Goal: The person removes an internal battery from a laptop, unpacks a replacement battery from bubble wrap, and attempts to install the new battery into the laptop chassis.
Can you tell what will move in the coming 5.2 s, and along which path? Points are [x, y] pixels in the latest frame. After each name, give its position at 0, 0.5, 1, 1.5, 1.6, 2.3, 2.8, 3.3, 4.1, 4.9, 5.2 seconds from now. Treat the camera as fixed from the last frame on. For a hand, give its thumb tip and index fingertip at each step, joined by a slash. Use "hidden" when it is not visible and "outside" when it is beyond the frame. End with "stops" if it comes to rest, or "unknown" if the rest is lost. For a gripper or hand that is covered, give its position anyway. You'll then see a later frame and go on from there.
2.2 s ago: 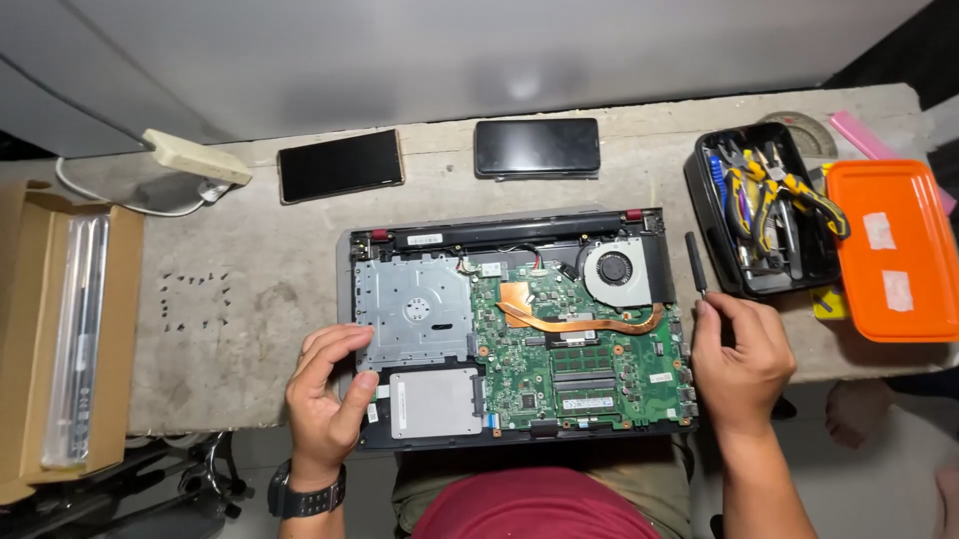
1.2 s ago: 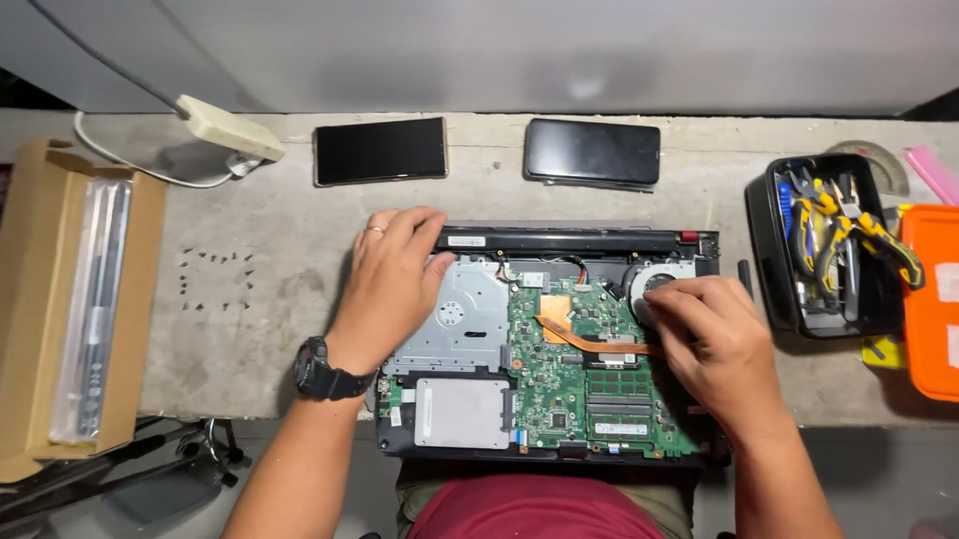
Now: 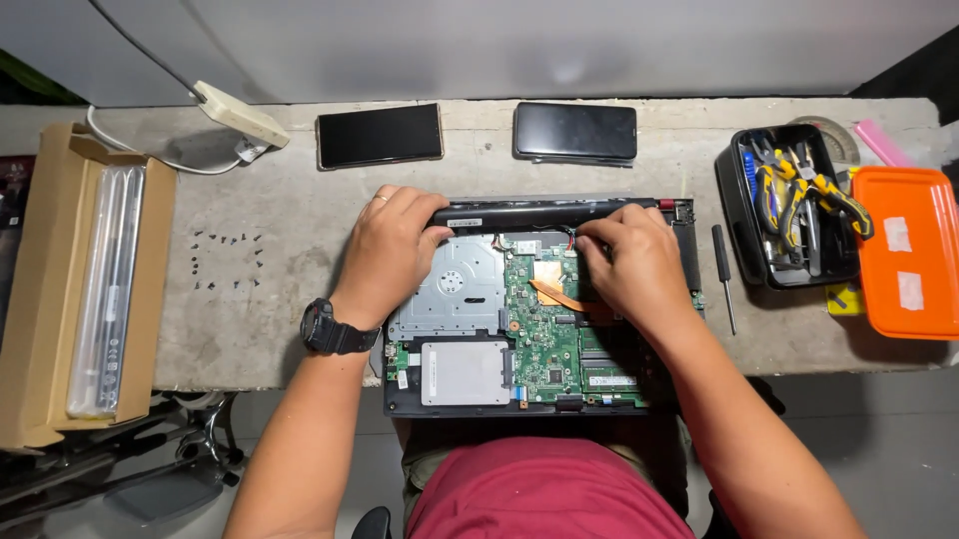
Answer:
black laptop battery with white end label: [539, 216] [548, 213] [546, 211] [543, 220] [545, 227] [554, 239] [554, 237] [557, 211] [566, 198] [578, 173] [576, 178]
left hand: [449, 228]/[446, 204] [466, 229]/[466, 203] [467, 226]/[469, 201] [461, 229]/[466, 216] [455, 232]/[464, 222] [446, 240]/[461, 242] [448, 242]/[466, 242] [472, 223]/[491, 191] [552, 213]/[532, 205] [559, 195]/[545, 179] [558, 196]/[546, 182]
right hand: [586, 243]/[583, 236] [628, 220]/[624, 196] [623, 220]/[620, 194] [635, 232]/[638, 212] [642, 233]/[641, 219] [649, 245]/[648, 233] [646, 239]/[647, 230] [640, 222]/[636, 201] [645, 209]/[645, 201] [570, 237]/[577, 228] [567, 239]/[575, 231]

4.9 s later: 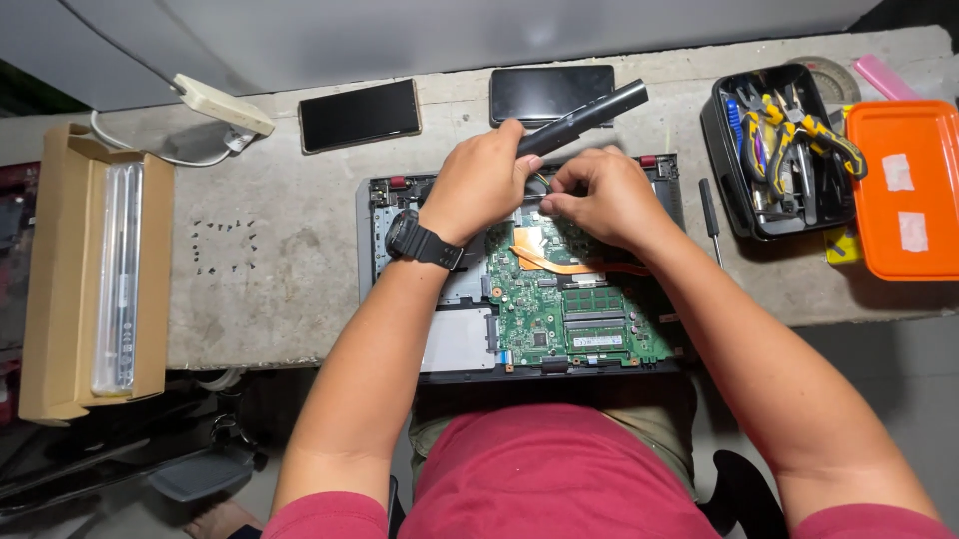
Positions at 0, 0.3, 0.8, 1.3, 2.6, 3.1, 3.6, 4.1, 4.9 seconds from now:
black laptop battery with white end label: [551, 136] [550, 142] [550, 151] [548, 144] [521, 149] [502, 150] stops
left hand: [533, 159]/[520, 145] [532, 161]/[522, 149] [533, 176]/[523, 158] [529, 168]/[519, 151] [506, 157]/[508, 138] [431, 163]/[448, 142] [291, 291]/[290, 276] [101, 362]/[97, 339] [151, 334]/[125, 337]
right hand: [550, 203]/[557, 193] [547, 205]/[556, 196] [548, 205]/[556, 201] [543, 191]/[553, 187] [572, 156]/[563, 138] [567, 152]/[560, 138] [414, 224]/[401, 225] [215, 319]/[196, 312] [191, 309]/[150, 301]

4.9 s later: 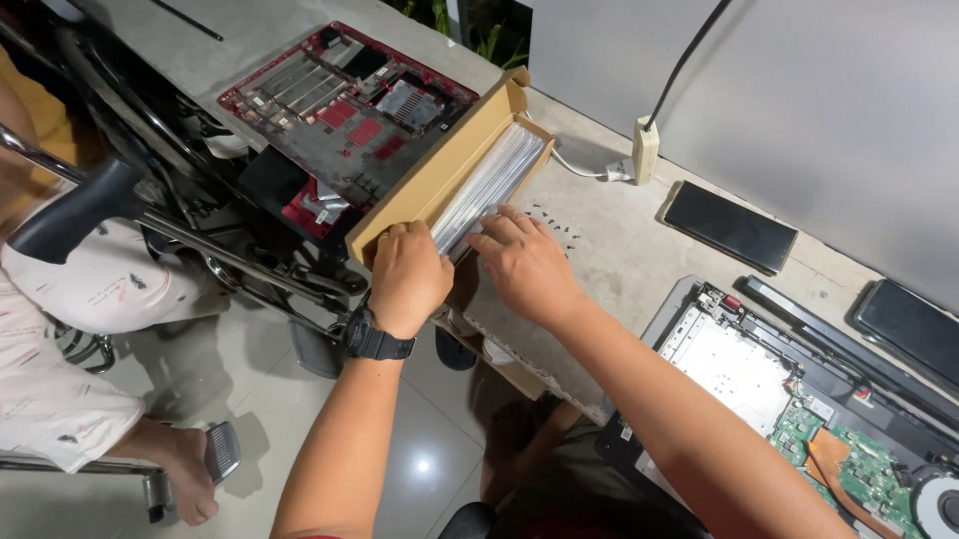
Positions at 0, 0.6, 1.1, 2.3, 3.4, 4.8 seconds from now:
black replacement battery with colored wires: [485, 190] [503, 180] [589, 278] [937, 386] [915, 391] [935, 395]
clear air-cushion wrap sleeve: [484, 190] [503, 180] [589, 278] [939, 385] [916, 391] [936, 396]
left hand: [441, 258]/[424, 246] [465, 263]/[442, 229] [538, 345]/[534, 300] [814, 326]/[817, 290] [793, 333]/[811, 297] [928, 412]/[862, 377]
right hand: [490, 266]/[472, 241] [494, 257]/[488, 237] [649, 293]/[629, 273] outside outside outside

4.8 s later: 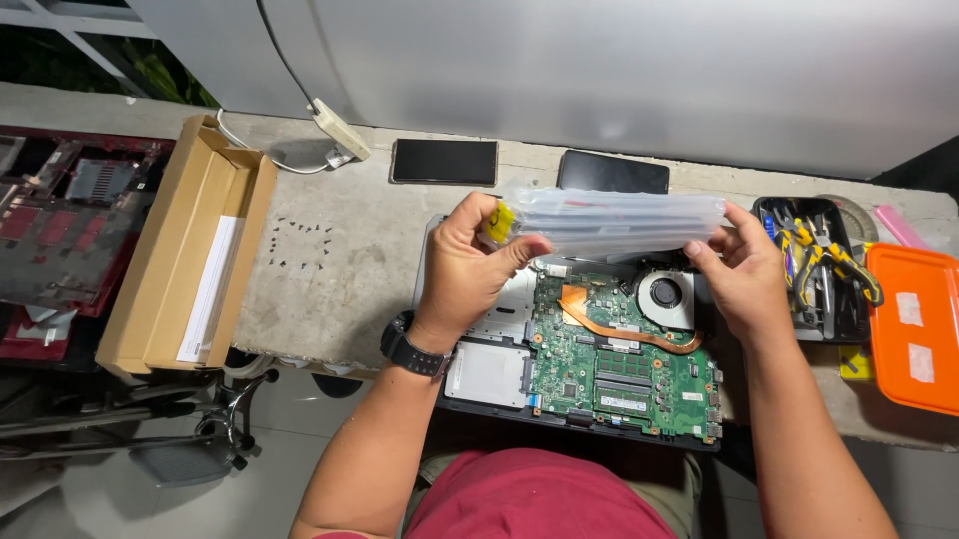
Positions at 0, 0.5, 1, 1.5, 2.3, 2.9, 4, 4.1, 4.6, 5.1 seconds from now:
black replacement battery with colored wires: [611, 223] [569, 231] [565, 227] [725, 243] [730, 249] [769, 230] [725, 243] [728, 244] [758, 236] [727, 235]
clear air-cushion wrap sleeve: [611, 223] [569, 230] [566, 225] [726, 240] [730, 247] [769, 228] [725, 241] [728, 242] [758, 236] [725, 239]
left hand: [549, 245]/[509, 241] [453, 210]/[457, 207] [432, 220]/[439, 198] [575, 300]/[570, 241] [583, 273]/[583, 278] [613, 273]/[598, 264] [605, 246]/[620, 250] [619, 252]/[643, 253] [696, 302]/[697, 231] [667, 285]/[700, 262]
right hand: [691, 248]/[720, 202] [670, 280]/[706, 239] [662, 266]/[705, 223] [757, 234]/[759, 209] [738, 244]/[730, 225] [754, 228]/[772, 202] [755, 235]/[734, 212] [765, 233]/[741, 209] [812, 207]/[781, 192] [753, 203]/[701, 209]

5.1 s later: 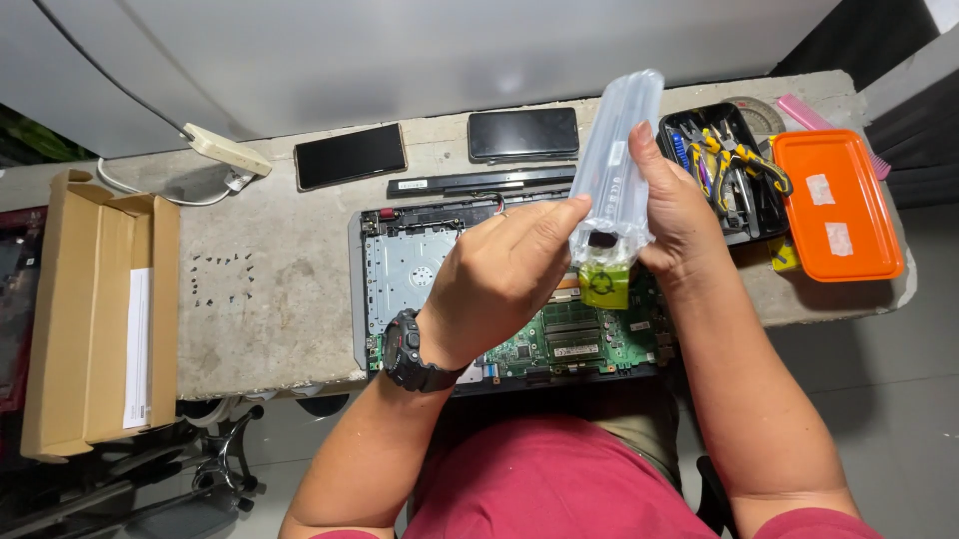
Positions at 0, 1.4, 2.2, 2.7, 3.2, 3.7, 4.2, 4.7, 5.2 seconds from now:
black replacement battery with colored wires: [617, 168] [445, 176] [369, 189] [427, 254] [463, 291] [555, 231] [514, 184] [498, 179] [480, 187]
clear air-cushion wrap sleeve: [616, 172] [437, 173] [354, 194] [203, 211] [178, 210] [180, 241] [227, 246] [182, 286] [100, 257]
left hand: [560, 234]/[581, 204] [459, 167]/[468, 155] [391, 174]/[386, 166] [237, 191]/[261, 170] [219, 198]/[243, 173] [213, 239]/[234, 219] [258, 276]/[230, 234] [218, 306]/[194, 272] [141, 318]/[85, 285]
right hand: [641, 129]/[602, 146] [554, 265]/[551, 241] [463, 265]/[477, 232] [530, 293]/[534, 259] [535, 320]/[513, 318] [569, 261]/[557, 248] [508, 244]/[507, 215] [481, 229]/[486, 206] [469, 238]/[489, 234]

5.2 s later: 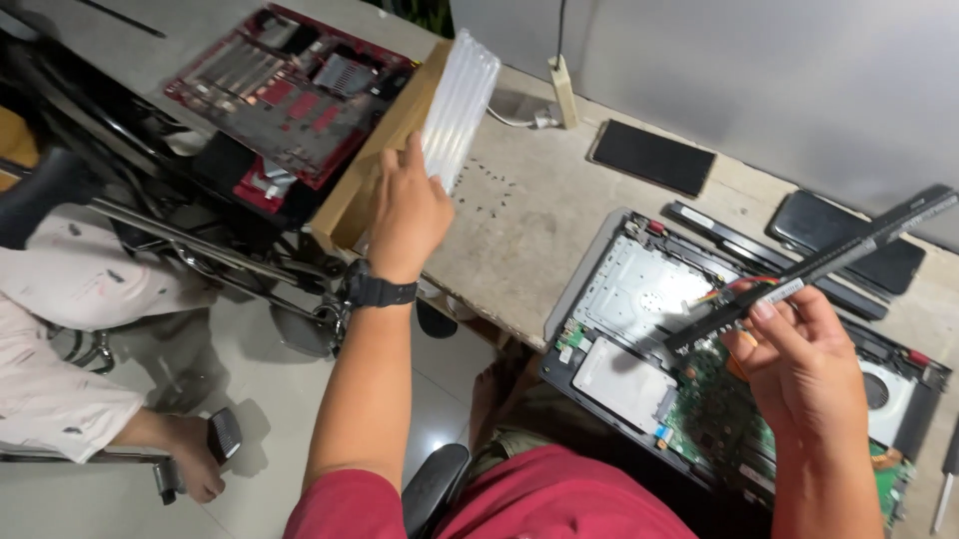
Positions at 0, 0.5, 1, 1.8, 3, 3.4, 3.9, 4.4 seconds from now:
black replacement battery with colored wires: [809, 269] [802, 275] [809, 277] [896, 305] [859, 266] [840, 262] [833, 256] [791, 243]
clear air-cushion wrap sleeve: [453, 123] [443, 130] [436, 136] [432, 152] stops
left hand: [431, 183]/[417, 134] [397, 162]/[409, 126] [450, 172]/[422, 142] [801, 356]/[813, 301] [765, 241]/[794, 230] [739, 238]/[764, 219] [721, 208]/[750, 190] [692, 203]/[719, 193]
right hand: [753, 305]/[777, 315] [755, 309]/[782, 307] [761, 310]/[773, 295] [807, 333]/[820, 312] outside [951, 307]/outside [936, 318]/[951, 301] [876, 302]/[885, 279]

